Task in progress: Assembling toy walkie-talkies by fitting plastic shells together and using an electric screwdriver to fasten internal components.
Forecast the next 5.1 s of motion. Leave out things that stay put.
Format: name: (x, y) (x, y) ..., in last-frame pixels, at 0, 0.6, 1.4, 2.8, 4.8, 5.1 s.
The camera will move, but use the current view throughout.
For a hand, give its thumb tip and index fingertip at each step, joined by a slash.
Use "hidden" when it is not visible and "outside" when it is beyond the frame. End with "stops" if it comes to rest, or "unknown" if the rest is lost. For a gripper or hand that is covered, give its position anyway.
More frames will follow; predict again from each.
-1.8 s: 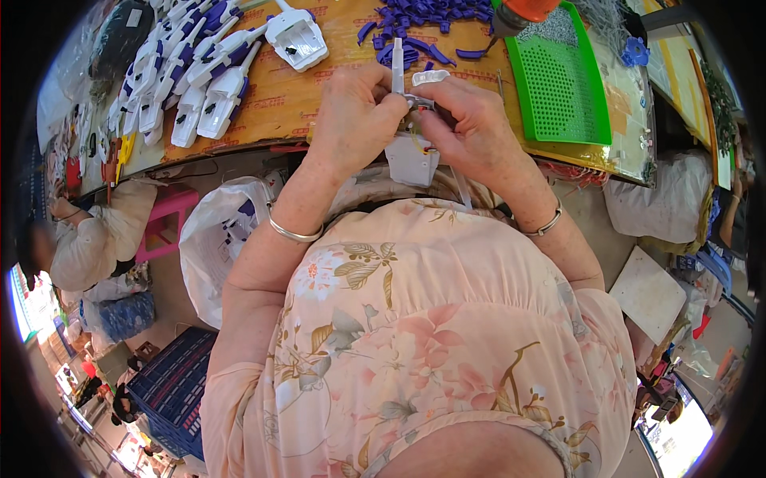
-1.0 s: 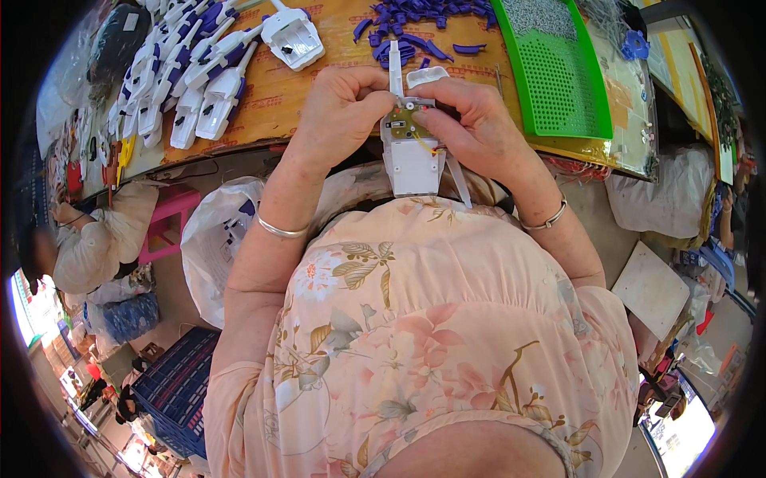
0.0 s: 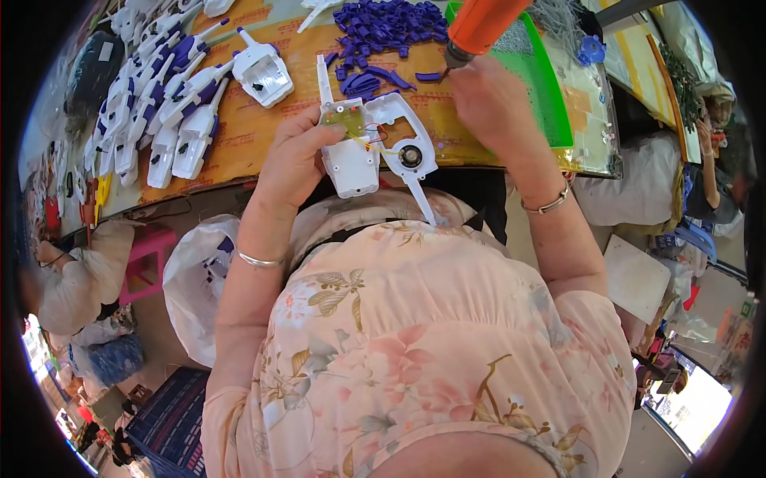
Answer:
white walkie-talkie back shell with circuit board: (348, 147) (349, 147) (366, 161) (383, 173) (381, 178) (375, 178)
white walkie-talkie front shell with speaker: (402, 139) (403, 137) (411, 142) (419, 155) (411, 146) (406, 144)
thin metal antenna spring: hidden hidden (371, 71) (371, 106) (358, 112) hidden
left hand: (340, 130)/(356, 107) (341, 130)/(355, 100) (355, 132)/(376, 105) (359, 118)/(382, 119) (360, 119)/(380, 132) (355, 122)/(371, 133)
right hand: (461, 80)/(454, 73) (469, 94)/(464, 96) (390, 89)/(374, 82) (375, 97)/(373, 94) unknown

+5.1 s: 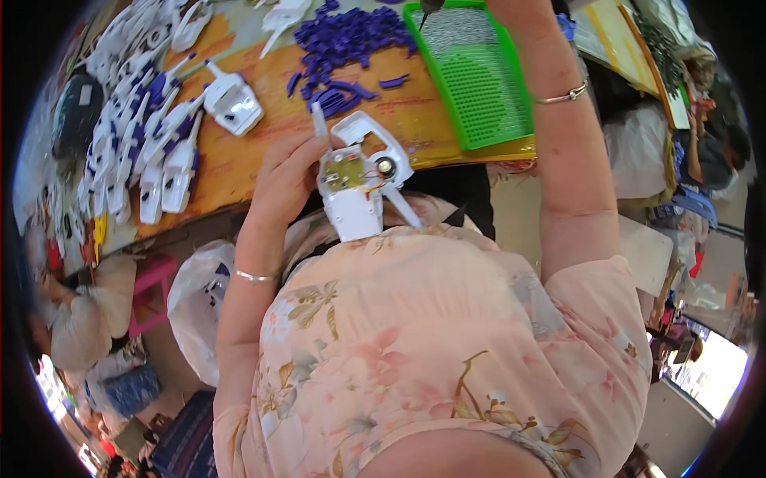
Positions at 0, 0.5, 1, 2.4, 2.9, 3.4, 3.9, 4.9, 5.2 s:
white walkie-talkie back shell with circuit board: (351, 191) (361, 176) (361, 177) (371, 173) (372, 171) (373, 170) (373, 172) (326, 170) (317, 169)
white walkie-talkie front shell with speaker: (377, 153) (381, 133) (379, 134) (389, 132) (392, 136) (394, 137) (400, 151) (372, 144) (362, 145)
orange electric screwdriver: (433, 5) (529, 24) (522, 23) (445, 31) (414, 25) (404, 28) (393, 34) hidden hidden
left hand: (324, 139)/(342, 147) (327, 122)/(346, 130) (330, 127)/(348, 133) (342, 121)/(358, 128) (345, 118)/(356, 131) (345, 118)/(357, 132) (348, 120)/(357, 140) (325, 151)/(334, 127) (311, 149)/(316, 123)
right hand: outside (537, 7)/outside outside (420, 105)/(374, 39) (413, 149)/(359, 70) (315, 57)/(333, 59) (314, 110)/(323, 112) (412, 123)/(377, 118) (336, 71)/(322, 66)

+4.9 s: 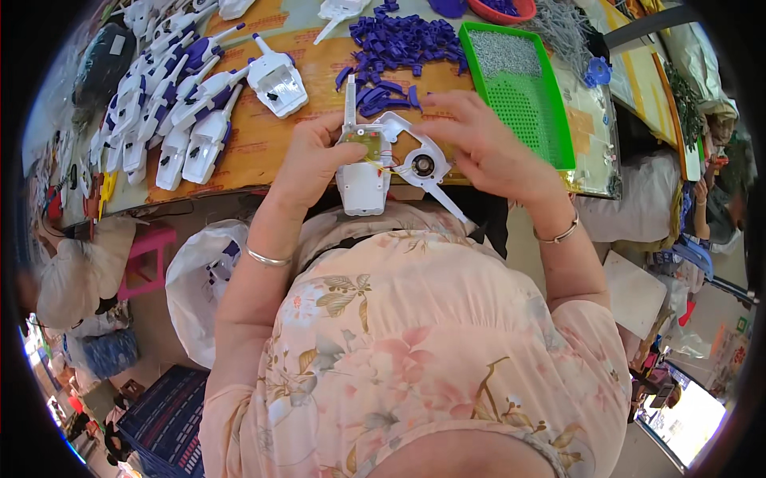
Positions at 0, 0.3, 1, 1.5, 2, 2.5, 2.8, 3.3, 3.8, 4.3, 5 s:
white walkie-talkie back shell with circuit board: (363, 168) (353, 165) (360, 165) (373, 163) (383, 165) (384, 172) (384, 178) (384, 180) (328, 136) (355, 132) (354, 126)
white walkie-talkie front shell with speaker: (413, 152) (403, 150) (405, 144) (413, 145) (419, 149) (421, 155) (423, 158) (426, 167) (379, 130) (397, 128) (401, 125)
small purple knob piece: hidden hidden hidden (408, 104) (405, 111) (402, 125) (405, 129) (401, 132) (325, 70) (341, 60) (347, 77)
left hand: (366, 150)/(377, 127) (351, 145)/(359, 120) (358, 158)/(365, 117) (374, 150)/(384, 119) (387, 158)/(397, 123) (392, 162)/(404, 129) (391, 163)/(406, 132) (388, 162)/(401, 127) (312, 116)/(328, 86) (332, 110)/(352, 76) (350, 117)/(350, 89)
right hand: (454, 139)/(424, 127) (388, 73)/(374, 65) (388, 61)/(389, 59) (412, 102)/(399, 100) (411, 115)/(400, 110) (404, 121)/(402, 125) (406, 121)/(405, 124) (400, 120)/(399, 124) (425, 160)/(429, 101) (375, 169)/(357, 111) (408, 154)/(387, 86)

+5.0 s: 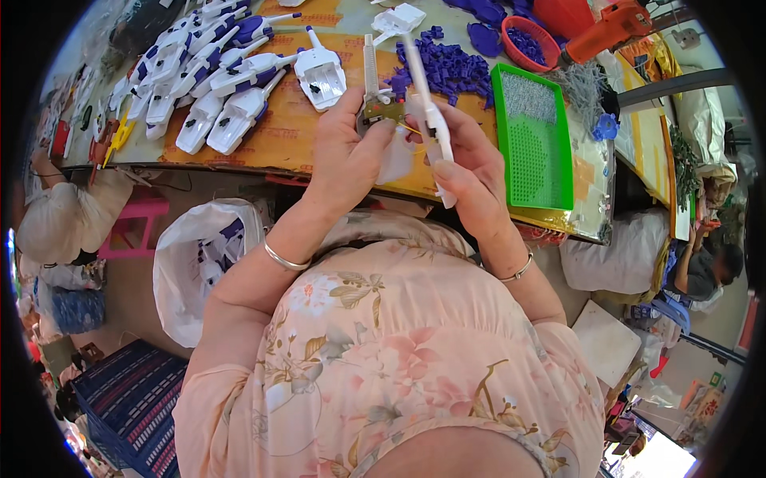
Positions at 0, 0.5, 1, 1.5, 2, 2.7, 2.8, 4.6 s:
white walkie-talkie back shell with circuit board: (389, 134) (396, 156) (397, 162) (400, 158) (397, 153) (402, 161) (401, 161) (436, 147)
white walkie-talkie front shell with speaker: (436, 141) (443, 142) (433, 151) (424, 142) (424, 141) (430, 140) (427, 144) (452, 142)
small purple knob piece: (394, 88) (395, 101) (393, 105) (392, 105) hidden hidden hidden hidden
left hand: (388, 125)/(393, 100) (403, 132)/(406, 112) (397, 132)/(408, 116) (406, 133)/(409, 119) (401, 133)/(408, 115) (412, 150)/(410, 121) (411, 148)/(408, 120) (404, 142)/(414, 101)
right hand: (438, 167)/(428, 105) (459, 149)/(438, 102) (454, 154)/(441, 106) (411, 165)/(432, 115) (406, 168)/(439, 116) (410, 159)/(438, 120) (406, 165)/(437, 122) (430, 176)/(470, 122)

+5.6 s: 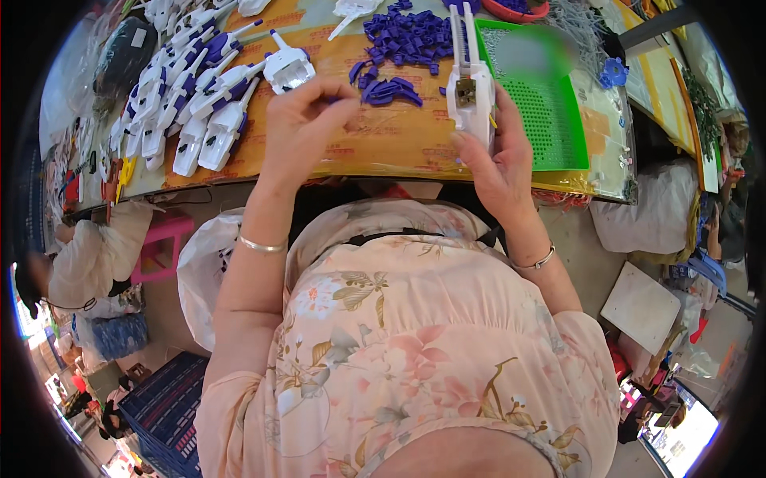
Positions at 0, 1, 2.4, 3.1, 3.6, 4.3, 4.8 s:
white walkie-talkie back shell with circuit board: (458, 108) (404, 133) (395, 134) (397, 146) stops
white walkie-talkie front shell with speaker: (480, 105) (423, 122) (417, 127) (421, 130) (415, 140) (420, 133) (424, 132)
curved purple side button: (356, 74) (386, 124) (379, 127) (388, 146) stops
left hand: (355, 103)/(358, 95) (384, 128)/(379, 111) (382, 131)/(372, 103) (398, 153)/(403, 111) (387, 153)/(394, 108) (396, 147)/(401, 117) (398, 149)/(401, 104)
right hand: (458, 136)/(487, 84) (404, 156)/(427, 99) (400, 165)/(425, 98) (415, 164)/(429, 108) (409, 171)/(427, 109) (408, 169)/(434, 105) (408, 166)/(437, 104)

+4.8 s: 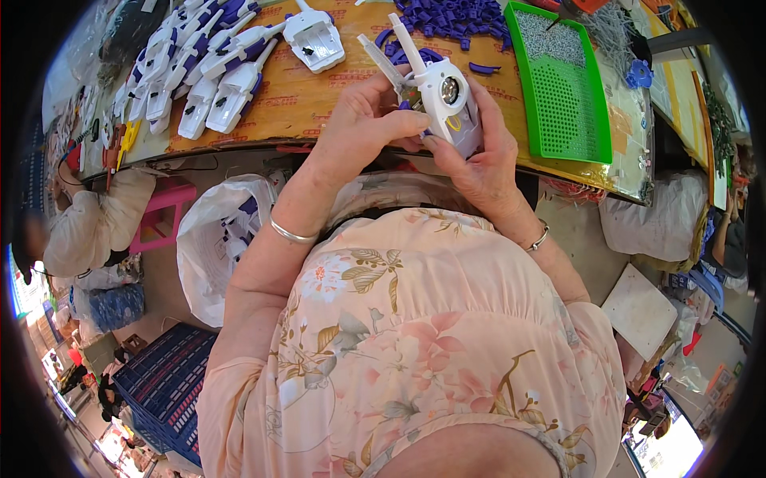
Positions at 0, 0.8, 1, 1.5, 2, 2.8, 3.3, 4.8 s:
white walkie-talkie front shell with speaker: (452, 105) (450, 107) (447, 109) (443, 110) (445, 110) (447, 107) (436, 114) (432, 118)
curved purple side button: (409, 114) (412, 119) (408, 123) (407, 127) (407, 124) (403, 120) (399, 117) (393, 119)
left hand: (426, 119)/(430, 75) (395, 104)/(408, 91) (389, 108)/(403, 98) (389, 106)/(401, 106) (386, 110)/(400, 103) (409, 126)/(410, 75) (412, 130)/(409, 77) (407, 131)/(411, 92)
right hand: (433, 139)/(468, 79) (431, 140)/(466, 80) (431, 143)/(463, 83) (430, 148)/(456, 84) (430, 146)/(458, 84) (434, 141)/(463, 81) (434, 150)/(454, 85) (428, 154)/(454, 92)

